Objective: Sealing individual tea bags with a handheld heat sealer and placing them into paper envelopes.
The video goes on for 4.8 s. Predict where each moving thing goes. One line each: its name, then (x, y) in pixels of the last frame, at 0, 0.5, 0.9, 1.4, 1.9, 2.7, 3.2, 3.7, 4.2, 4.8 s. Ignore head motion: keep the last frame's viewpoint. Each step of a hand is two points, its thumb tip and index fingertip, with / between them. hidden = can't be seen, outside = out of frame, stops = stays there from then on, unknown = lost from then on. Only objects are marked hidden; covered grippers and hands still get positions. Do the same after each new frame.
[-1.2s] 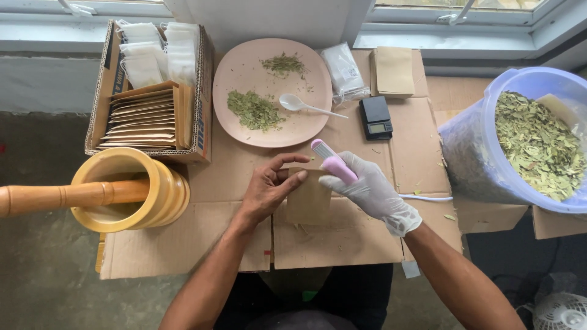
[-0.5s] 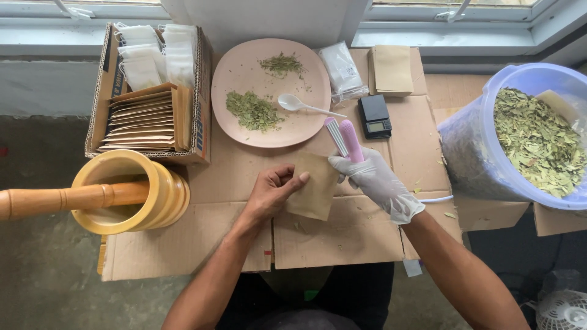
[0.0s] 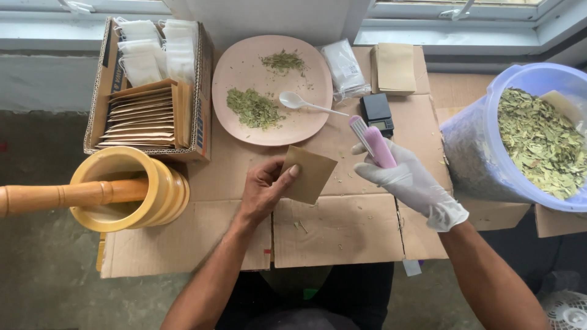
brown paper envelope: (307, 174) (315, 187) (312, 195) (306, 187) (306, 194) (309, 193) (314, 180) stops
pink handheld heat sealer: (379, 150) (353, 161) (355, 168) (357, 164) (340, 187) (336, 182) (347, 175) (346, 172) stops
left hand: (299, 171)/(302, 161) (317, 167)/(319, 173) (315, 167)/(315, 176) (302, 162)/(304, 168) (298, 165)/(301, 174) (298, 165)/(303, 170) (309, 179)/(310, 178) stops
right hand: (350, 176)/(355, 153) (330, 174)/(337, 177) (325, 174)/(338, 183) (330, 179)/(336, 157) (320, 202)/(322, 173) (327, 191)/(330, 182) (336, 182)/(337, 176) (338, 179)/(338, 172) stops

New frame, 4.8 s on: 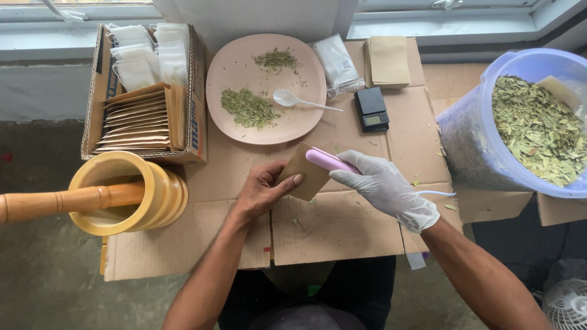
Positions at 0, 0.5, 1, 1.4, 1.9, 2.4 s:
left hand: (302, 178)/(304, 172) (297, 169)/(304, 168) (296, 168)/(306, 169) (300, 169)/(309, 172) (298, 169)/(307, 172) (294, 169)/(308, 171)

